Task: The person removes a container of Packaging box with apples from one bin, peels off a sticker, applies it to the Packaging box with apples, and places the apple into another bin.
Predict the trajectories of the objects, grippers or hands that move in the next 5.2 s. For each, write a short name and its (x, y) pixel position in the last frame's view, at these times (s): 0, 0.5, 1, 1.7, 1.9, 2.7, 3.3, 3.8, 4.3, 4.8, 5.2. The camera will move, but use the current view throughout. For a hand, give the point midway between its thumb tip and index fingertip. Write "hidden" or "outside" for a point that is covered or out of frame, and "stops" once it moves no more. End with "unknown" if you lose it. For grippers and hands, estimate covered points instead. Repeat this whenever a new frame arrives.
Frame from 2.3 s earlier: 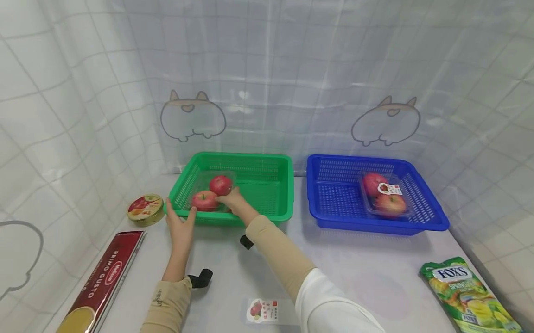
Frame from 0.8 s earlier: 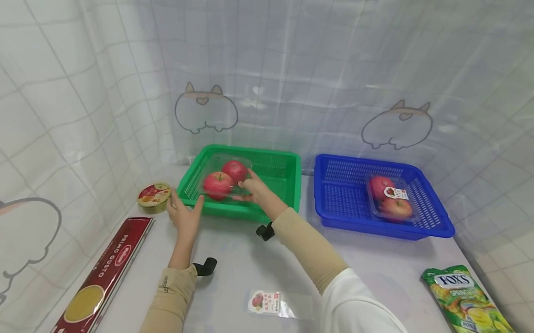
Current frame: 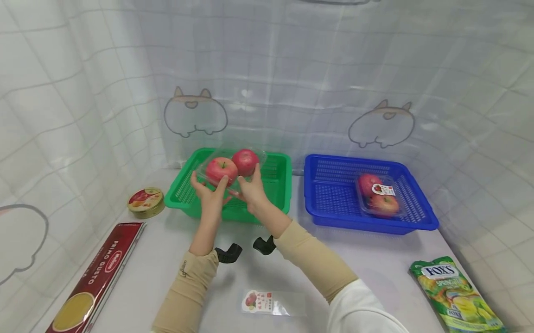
clear plastic box of two apples: (233, 167) (238, 172) (260, 185) (281, 202) (286, 208) (298, 247) (294, 250) stops
glossy sticker backing sheet: (274, 302) (274, 302) (274, 302) (274, 302) (274, 302) (274, 302) (274, 302) (274, 302) (274, 302) (264, 308) (267, 308)
left hand: (199, 173) (198, 175) (217, 179) (238, 187) (244, 192) (257, 233) (257, 238) (249, 239) (251, 299) (255, 309) (256, 297)
right hand: (241, 170) (274, 168) (294, 163) (309, 193) (313, 200) (325, 240) (317, 245) (320, 243) (306, 249) (258, 299) (258, 298)

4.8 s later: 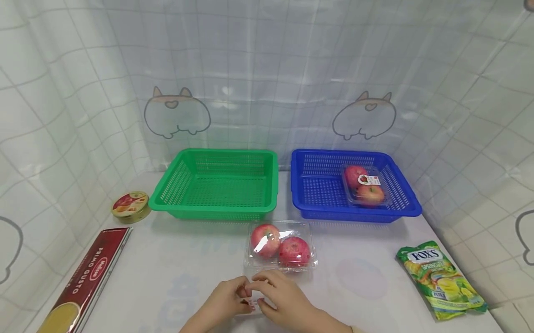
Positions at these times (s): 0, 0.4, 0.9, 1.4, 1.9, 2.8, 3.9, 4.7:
white and red fruit sticker: (249, 299) (253, 297) (252, 301) (254, 299) (262, 301) (260, 282) (286, 237) (278, 236)
glossy sticker backing sheet: (254, 305) (255, 305) (251, 308) (251, 308) (258, 309) (255, 288) (266, 304) (266, 304)
left hand: (244, 307) (243, 295) (245, 296) (245, 296) (249, 290) (255, 271) (227, 286) (264, 237)
right hand: (245, 296) (245, 295) (248, 298) (248, 298) (251, 289) (252, 276) (288, 232) (279, 229)

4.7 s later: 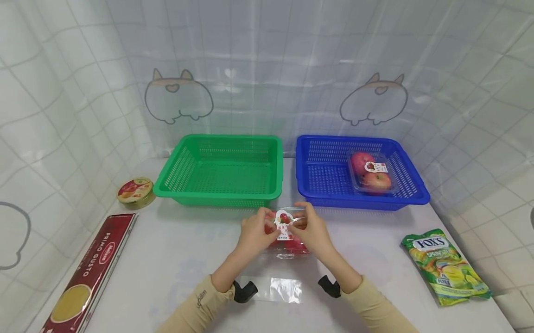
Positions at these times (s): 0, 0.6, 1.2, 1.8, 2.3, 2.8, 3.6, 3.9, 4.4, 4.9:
clear plastic box of two apples: (284, 234) (284, 234) (284, 234) (284, 234) (284, 233) (284, 235) (294, 223) (301, 220) (307, 219) (304, 197)
white and red fruit sticker: (284, 225) (285, 227) (284, 228) (284, 229) (284, 229) (284, 231) (297, 216) (305, 212) (310, 209) (306, 187)
left hand: (270, 226) (273, 235) (277, 233) (256, 216) (254, 214) (256, 215) (252, 204) (261, 209) (271, 211) (272, 195)
right hand: (284, 218) (282, 223) (281, 231) (298, 220) (303, 221) (303, 223) (317, 198) (324, 186) (320, 178) (323, 191)

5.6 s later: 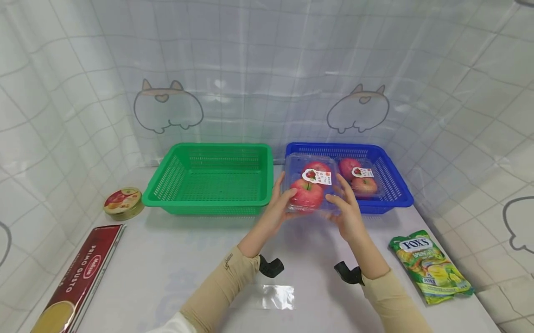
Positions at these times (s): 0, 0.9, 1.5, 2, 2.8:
clear plastic box of two apples: (310, 184) (320, 167) (317, 172) (316, 176) (316, 179)
white and red fruit sticker: (317, 177) (325, 158) (320, 162) (317, 166) (318, 172)
right hand: (327, 185) (334, 164) (328, 166) (326, 168) (325, 175)

